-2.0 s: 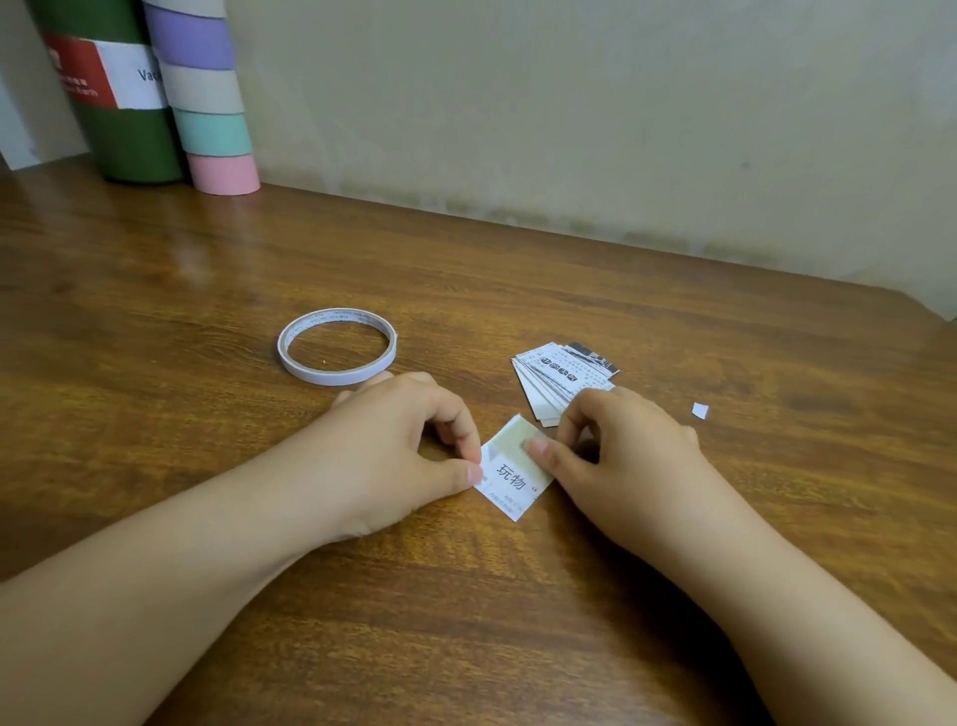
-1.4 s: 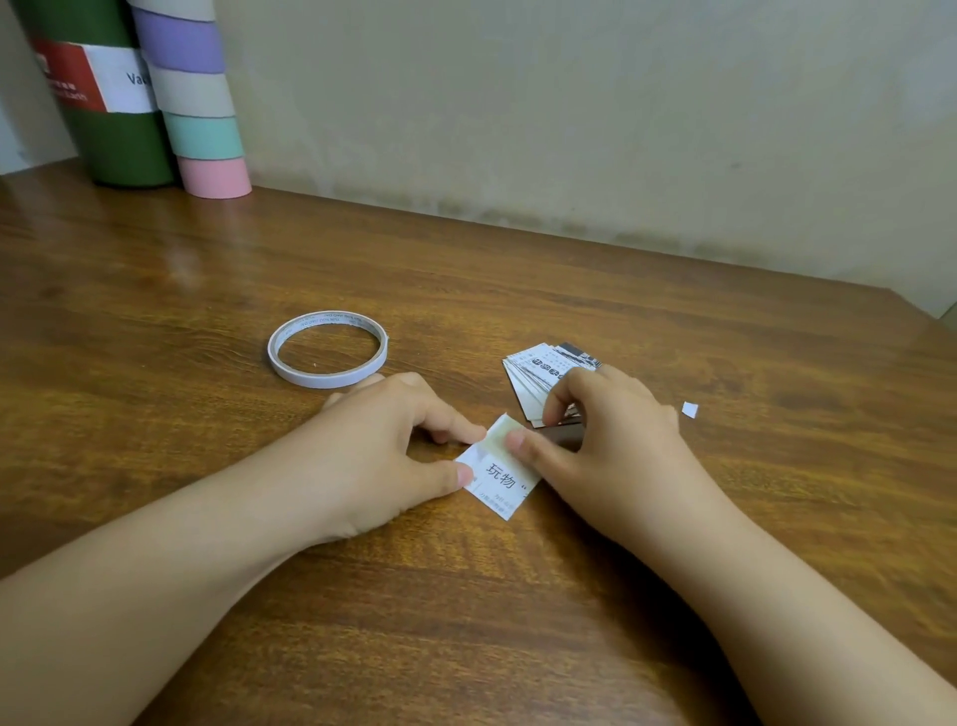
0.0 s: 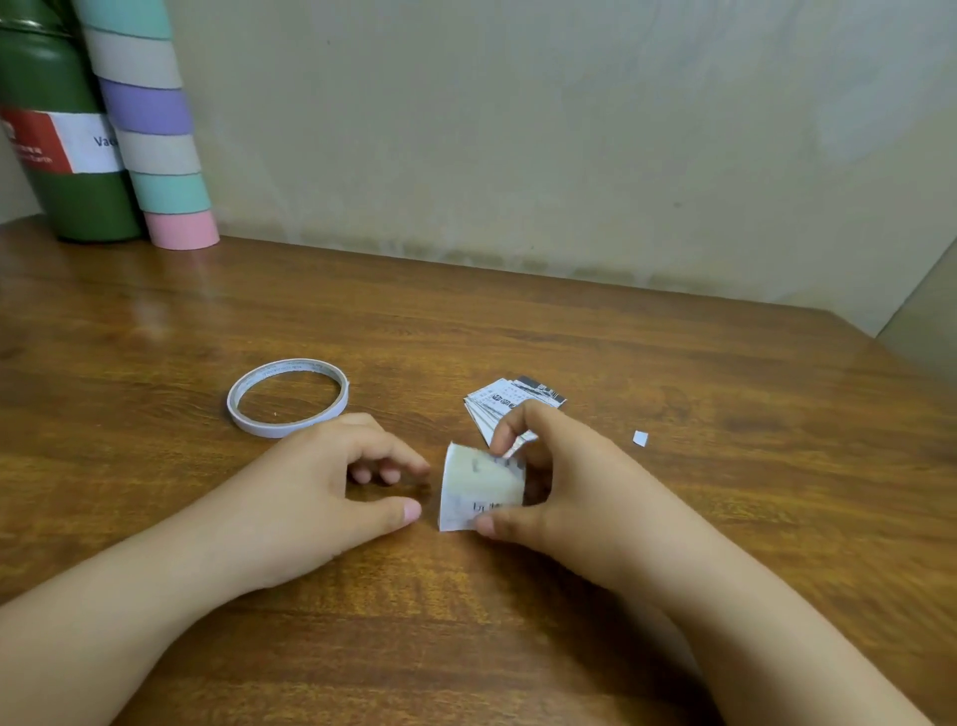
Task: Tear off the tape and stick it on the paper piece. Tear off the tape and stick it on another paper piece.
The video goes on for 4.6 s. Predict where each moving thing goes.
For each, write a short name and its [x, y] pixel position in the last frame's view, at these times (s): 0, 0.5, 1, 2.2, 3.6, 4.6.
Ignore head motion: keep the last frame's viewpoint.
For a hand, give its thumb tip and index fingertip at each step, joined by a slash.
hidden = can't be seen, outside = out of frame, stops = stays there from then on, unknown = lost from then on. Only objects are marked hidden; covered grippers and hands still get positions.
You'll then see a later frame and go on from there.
white double-sided tape roll: [289, 397] [289, 397] [289, 397] [456, 348] [488, 345] [471, 373]
yellowish paper piece with two large characters: [481, 488] [619, 453] [585, 398] stops
left hand: [426, 510]/[441, 481] [414, 472]/[427, 463] [420, 459]/[439, 458] [453, 355]/[470, 355] [510, 356]/[537, 367] [499, 358]/[496, 383]
right hand: [467, 519]/[497, 457] [622, 434]/[607, 422] [481, 450]/[463, 399] [485, 359]/[481, 317] [505, 365]/[521, 321] [496, 373]/[494, 362]

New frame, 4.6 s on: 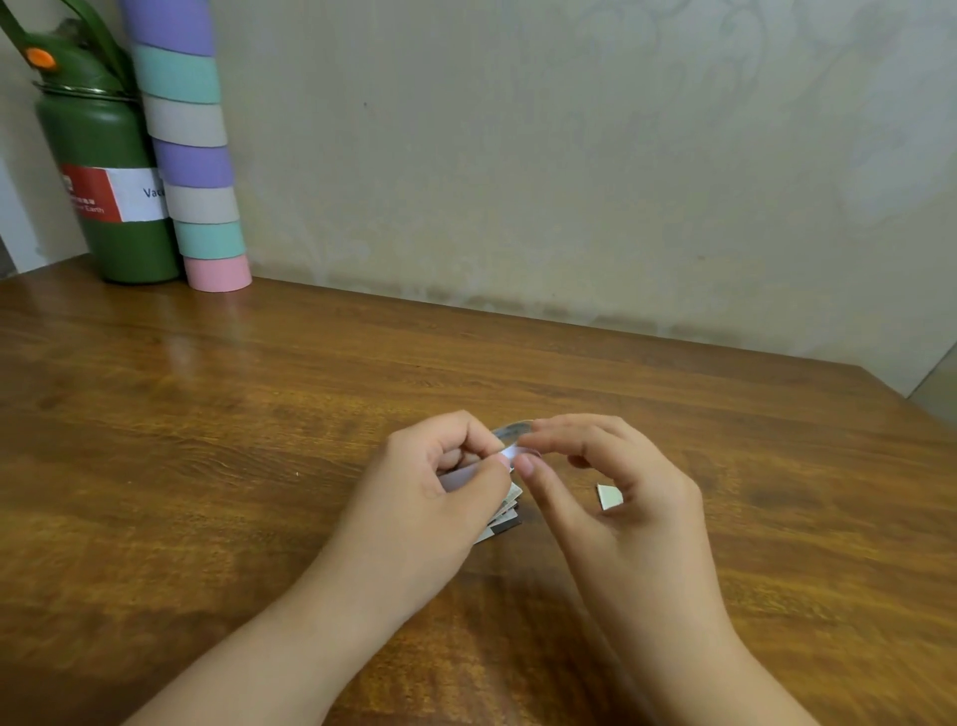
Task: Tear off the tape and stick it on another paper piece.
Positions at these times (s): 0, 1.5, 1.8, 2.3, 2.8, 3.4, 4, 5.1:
white double-sided tape roll: [493, 457] [519, 513] [478, 448] [460, 462] [480, 488] [459, 501] [450, 490] [416, 425]
small piece of tape: hidden hidden [553, 434] [521, 386] [510, 402] [482, 433] [479, 424] [547, 423]
left hand: [522, 445]/[519, 470] [534, 466]/[525, 496] [468, 396]/[473, 432] [484, 449]/[538, 403] [472, 440]/[543, 416] [460, 427]/[501, 451] [484, 423]/[484, 453] [525, 459]/[574, 422]
right hand: [519, 460]/[517, 447] [519, 490]/[509, 498] [553, 448]/[537, 461] [596, 457]/[506, 388] [575, 466]/[500, 395] [560, 466]/[480, 409] [559, 468]/[484, 404] [557, 442]/[554, 438]

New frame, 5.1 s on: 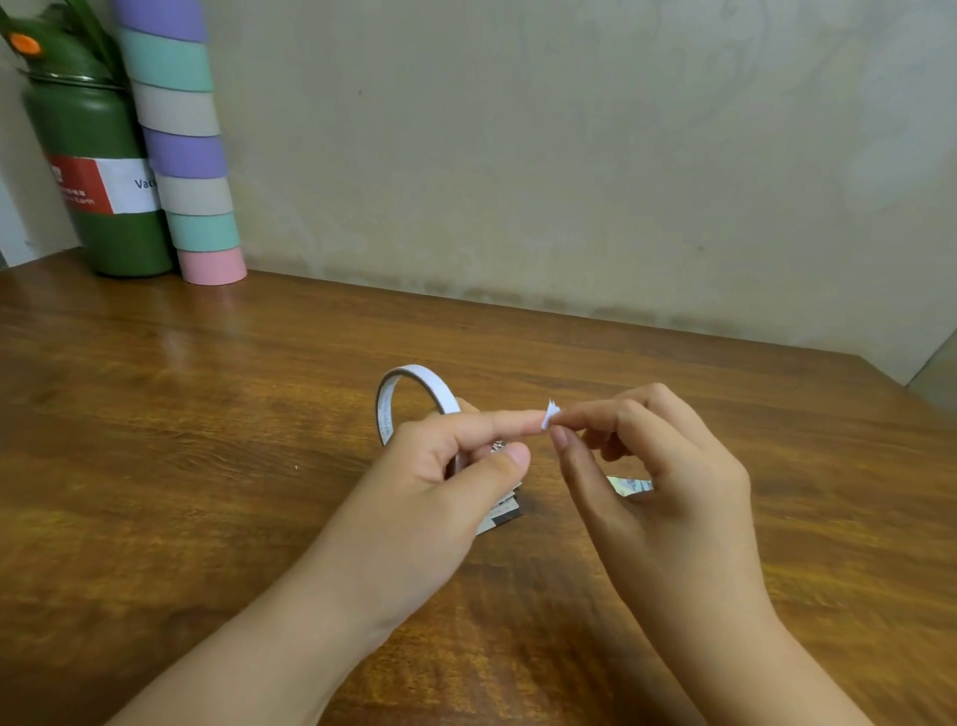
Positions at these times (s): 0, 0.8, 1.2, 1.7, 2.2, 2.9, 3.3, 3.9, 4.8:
white double-sided tape roll: [419, 415] [438, 412] [433, 403] [434, 400] [438, 407] [463, 422] [465, 409] [500, 454] [507, 449]
small piece of tape: [550, 413] [553, 421] [558, 415] [560, 418] [561, 427] [563, 431] [553, 430] [571, 418] [567, 436]
left hand: [529, 449]/[578, 411] [563, 498]/[584, 405] [559, 498]/[593, 401] [559, 505]/[595, 404] [547, 495]/[593, 424] [553, 504]/[599, 430] [530, 465]/[573, 420] [556, 480]/[600, 414] [551, 493]/[589, 431]
right hand: [560, 432]/[558, 428] [561, 432]/[554, 429] [552, 438]/[540, 439] [553, 439]/[542, 435] [552, 442]/[541, 451] [555, 442]/[547, 460] [543, 443]/[537, 461] [558, 432]/[549, 459] [554, 447]/[547, 458]

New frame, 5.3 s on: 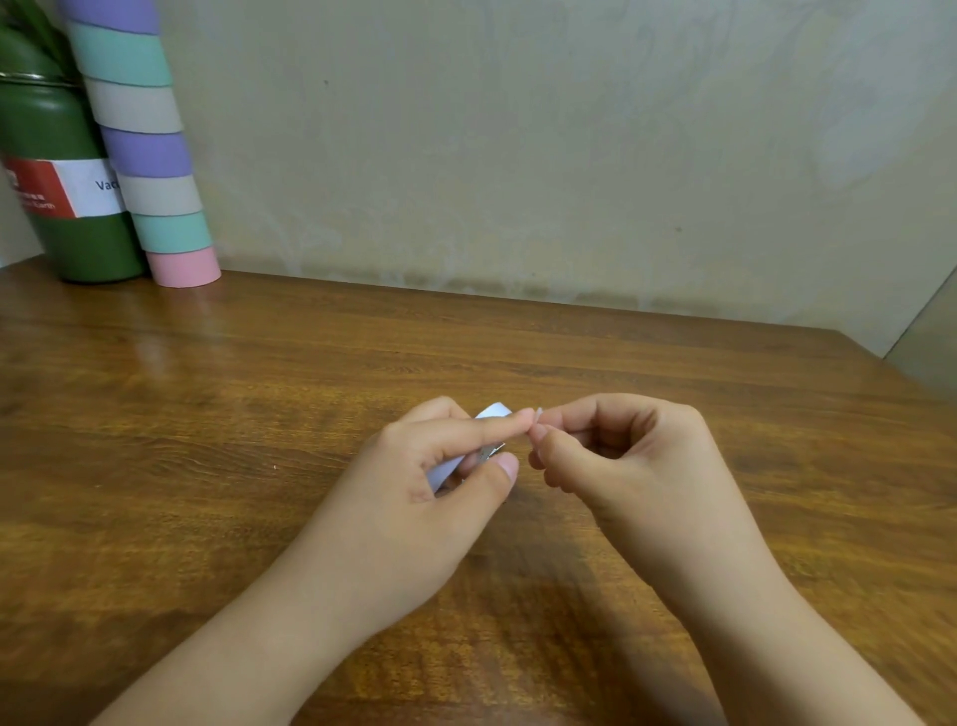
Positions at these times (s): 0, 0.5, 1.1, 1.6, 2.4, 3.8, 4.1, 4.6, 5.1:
left hand: [523, 464]/[568, 420] [521, 460]/[562, 411] [524, 452]/[565, 423] [515, 457]/[560, 408] [516, 464]/[564, 416] [519, 472]/[557, 425] [517, 474]/[556, 438] [518, 468]/[561, 419] [523, 469]/[571, 407]
right hand: [526, 431]/[521, 446] [526, 424]/[522, 441] [526, 432]/[520, 454] [527, 430]/[521, 448] [527, 439]/[523, 455] [529, 445]/[529, 442] [529, 448]/[532, 443] [533, 443]/[527, 438] [533, 442]/[542, 454]

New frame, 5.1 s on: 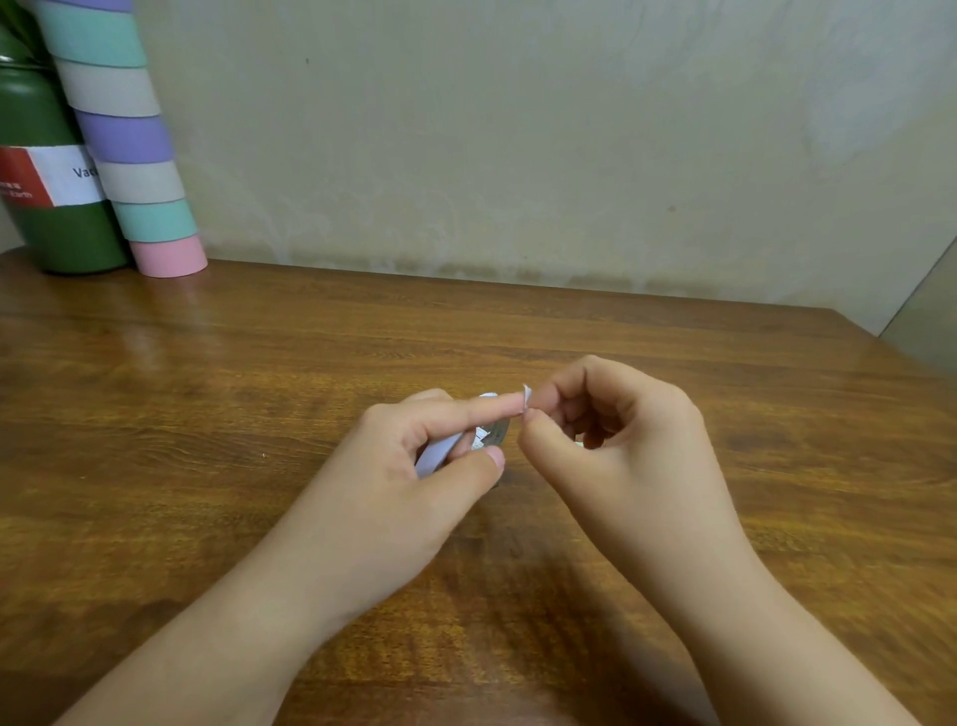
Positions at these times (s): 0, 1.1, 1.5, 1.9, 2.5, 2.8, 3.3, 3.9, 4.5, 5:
white double-sided tape roll: [459, 436] [380, 405] [361, 406] [345, 406] [269, 438] [267, 433] [267, 434] [276, 440] [351, 443] [355, 444]
newspaper piece with black circles and dark picture: hidden [445, 440] [445, 440] [445, 440] [445, 440] [444, 438] [445, 430] [492, 552] [502, 555] [502, 555]
small piece of tape: [526, 398] [454, 368] [369, 362] [401, 361] [377, 366] [369, 358] [365, 355] [405, 391] [483, 466] [487, 475]
left hand: [510, 449]/[558, 385] [426, 387]/[464, 373] [346, 372]/[373, 359] [349, 399]/[410, 363] [357, 394]/[391, 368] [355, 385]/[390, 354] [356, 386]/[388, 359] [386, 396]/[420, 392] [454, 484]/[497, 463] [450, 476]/[497, 478]
right hand: [521, 422]/[529, 434] [591, 398]/[598, 430] [616, 412]/[608, 425] [607, 405]/[600, 409] [456, 422]/[478, 386] [445, 424]/[465, 397] [471, 395]/[460, 405] [502, 518]/[554, 534] [492, 465]/[471, 454] [494, 459]/[490, 480]

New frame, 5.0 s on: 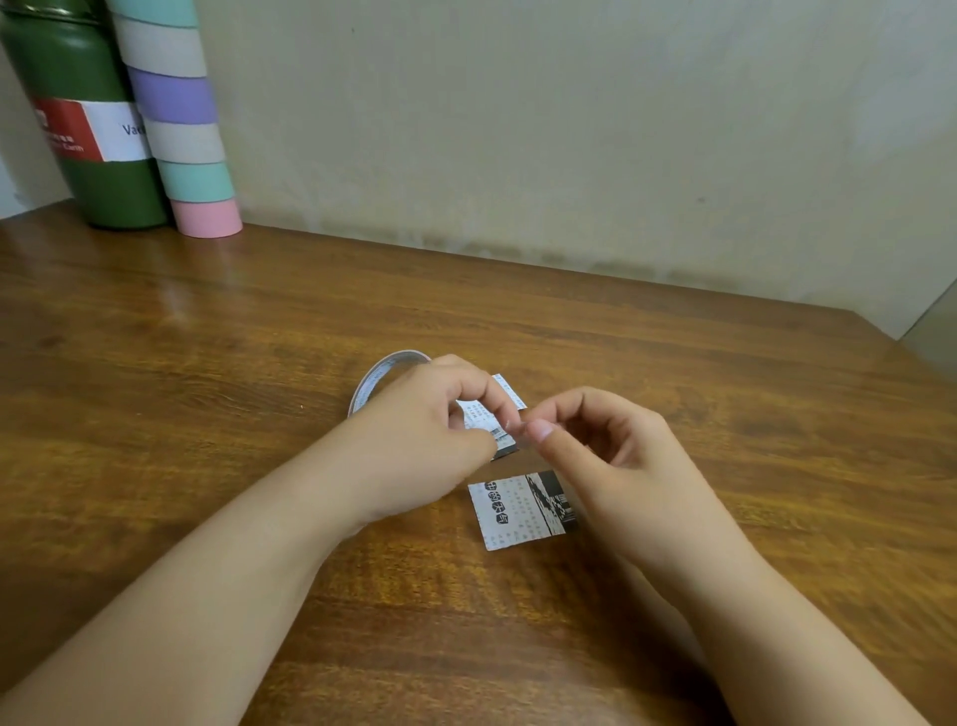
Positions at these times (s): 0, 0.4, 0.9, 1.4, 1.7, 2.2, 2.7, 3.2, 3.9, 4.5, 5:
white double-sided tape roll: [396, 397] [399, 396] [365, 383] [365, 426] [384, 426] [387, 434] [391, 441] [388, 443] [364, 442] [348, 438] [344, 438]
newspaper piece with small print: [505, 392] [505, 392] [505, 392] [505, 392] [505, 392] [505, 392] [505, 392] [505, 392] [505, 392] [495, 393] [525, 387]
small piece of tape: [520, 430] [517, 434] [536, 443] [525, 483] [517, 497] stops
left hand: [481, 434]/[526, 437] [484, 440]/[537, 429] [479, 423]/[511, 379] [507, 523]/[508, 496] [517, 543]/[512, 521] [516, 545]/[518, 508] [521, 551]/[526, 505] [522, 557]/[533, 505] [501, 550]/[521, 506] [480, 545]/[498, 494] [475, 547]/[503, 483]
right hand: [525, 418]/[520, 437] [555, 399]/[523, 455] [582, 419]/[545, 453] [570, 455]/[526, 502] [560, 456]/[516, 514] [560, 452]/[522, 515] [577, 445]/[538, 500] [555, 458]/[523, 510] [574, 439]/[550, 483] [472, 402]/[473, 359] [501, 372]/[531, 402]

